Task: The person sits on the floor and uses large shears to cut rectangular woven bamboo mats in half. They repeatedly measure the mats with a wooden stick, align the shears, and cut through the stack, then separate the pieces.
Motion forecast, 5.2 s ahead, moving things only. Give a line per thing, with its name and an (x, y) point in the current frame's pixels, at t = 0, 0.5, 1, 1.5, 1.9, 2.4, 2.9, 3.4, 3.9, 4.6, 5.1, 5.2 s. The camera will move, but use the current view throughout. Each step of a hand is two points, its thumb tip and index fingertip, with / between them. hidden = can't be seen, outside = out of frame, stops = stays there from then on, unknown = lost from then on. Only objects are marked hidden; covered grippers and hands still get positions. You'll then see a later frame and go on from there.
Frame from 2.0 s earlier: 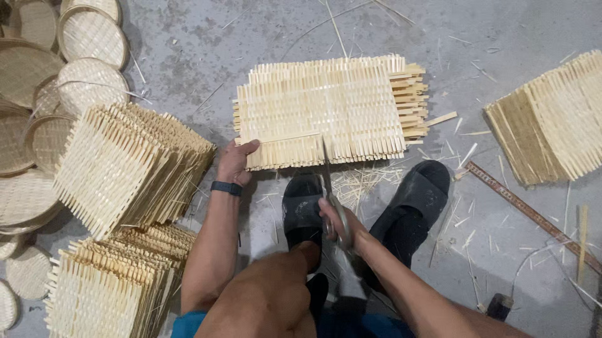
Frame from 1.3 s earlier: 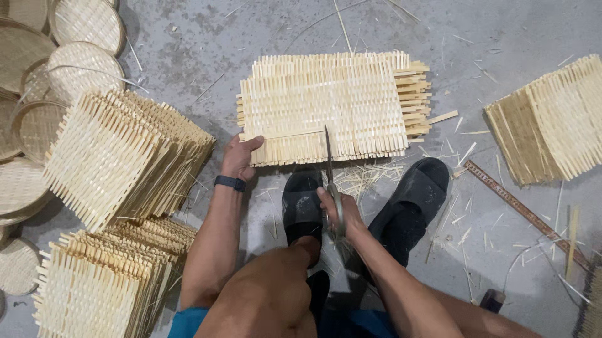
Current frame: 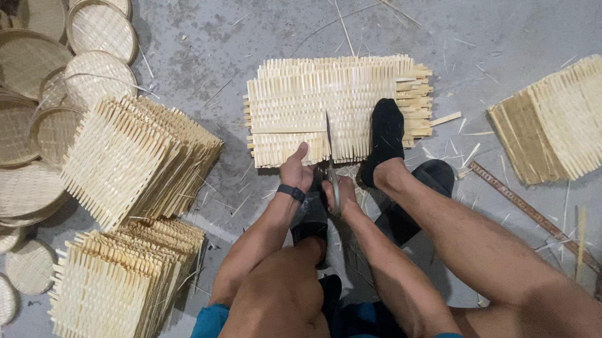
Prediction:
large metal shears: (332, 171) (328, 162) (331, 155) (339, 145) (333, 133) (335, 123) (318, 196) (324, 182) stops
wooden measuring stick: (290, 132) (290, 132) (290, 132) (290, 132) (290, 132) (290, 132) (290, 132) (308, 145) (441, 143) (407, 153) (424, 163) (428, 148)
woven bamboo mat piece: (289, 120) (287, 123) (289, 124) (288, 122) (289, 116) (289, 115) (261, 135) (299, 180) (393, 116) (377, 110) (410, 75) (437, 60)
woven bamboo mat piece: (362, 115) (362, 115) (362, 115) (362, 115) (362, 115) (362, 115) (362, 115) (362, 115) (362, 115) (370, 103) (400, 73) (423, 50)
left hand: (304, 144)/(305, 142) (301, 147)/(302, 145) (303, 147)/(301, 144) (304, 146)/(305, 144) (304, 142)/(303, 138) (304, 141)/(303, 137) (279, 170)/(270, 154) (284, 211)/(283, 194) (324, 101)/(312, 72) (344, 124)/(331, 131) (367, 90)/(353, 94) (370, 78)/(354, 81)
right hand: (321, 181)/(325, 187) (321, 171)/(324, 180) (322, 163)/(326, 172) (332, 153)/(328, 167) (335, 146)/(330, 154) (327, 137)/(331, 143) (322, 209)/(336, 197) (336, 176)/(344, 174) (402, 151)/(403, 145) (373, 140)/(377, 146) (418, 140)/(402, 144) (430, 136)/(406, 137)

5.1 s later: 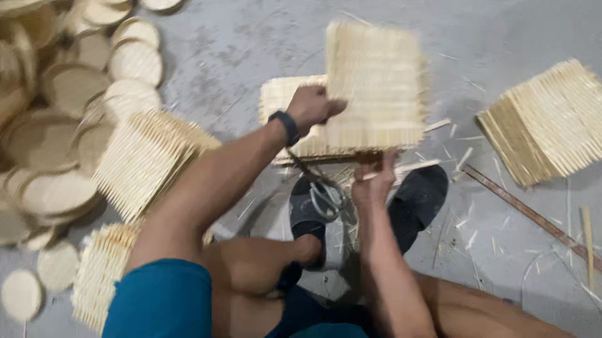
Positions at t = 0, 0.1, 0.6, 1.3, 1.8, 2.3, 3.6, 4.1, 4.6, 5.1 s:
large metal shears: (318, 188) (318, 188) (318, 188) (318, 188) (318, 188) (318, 188) (318, 188) (320, 174) (355, 194) (355, 194)
wooden measuring stick: (403, 169) (395, 154) (370, 178) (381, 178) (374, 179) (382, 183) hidden (312, 159) (380, 146) (387, 145)
woven bamboo mat piece: (374, 86) (376, 64) (68, 157) (152, 162) (155, 159) stops
woven bamboo mat piece: (374, 90) (382, 64) (89, 146) (165, 156) (167, 154) hidden hidden hidden hidden hidden
rectangular woven bamboo mat: (296, 117) (296, 117) (296, 117) (296, 117) (296, 117) (296, 117) (296, 117) (296, 117) (309, 92) (327, 98)
left hand: (344, 102)/(333, 106) (332, 84)/(322, 88) (98, 176)/(106, 170) (174, 170)/(180, 170) (178, 165)/(187, 166) (148, 160)/(145, 158) (209, 138)/(202, 129) (279, 143)/(272, 143) (295, 137)/(283, 131) (286, 141)/(279, 140)
right hand: (391, 146)/(379, 150) (393, 136)/(375, 140) (336, 163)/(335, 168) (354, 170)/(353, 173) (350, 173)/(347, 179) (359, 179)/(359, 185) (359, 170)/(354, 181) (319, 185)/(328, 175) (385, 145)/(379, 159) (380, 142)/(383, 145)

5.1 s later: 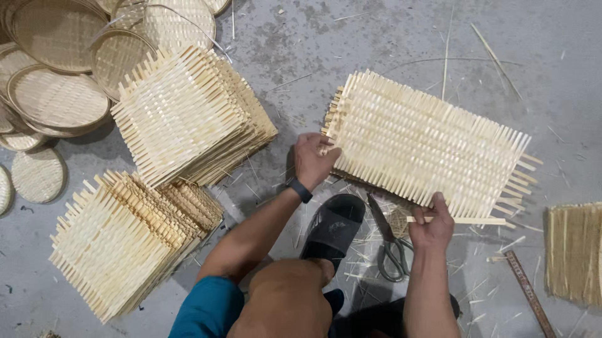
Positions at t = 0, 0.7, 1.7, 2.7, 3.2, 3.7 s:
wooden measuring stick: (459, 221) (459, 204) (443, 196) (474, 228) (463, 220) (459, 214)
rectangular woven bamboo mat: (428, 146) (416, 139) (409, 138) (439, 148) (427, 146) (424, 143)
left hand: (337, 151)/(329, 145) (337, 145)/(322, 134) (337, 140)/(333, 128) (346, 157)/(339, 149) (343, 153)/(330, 142) (346, 150)/(330, 138)
right hand: (438, 195)/(438, 198) (425, 182)/(425, 190) (419, 180)/(422, 187) (449, 205)/(458, 209) (435, 197)/(437, 197) (433, 194)/(435, 194)

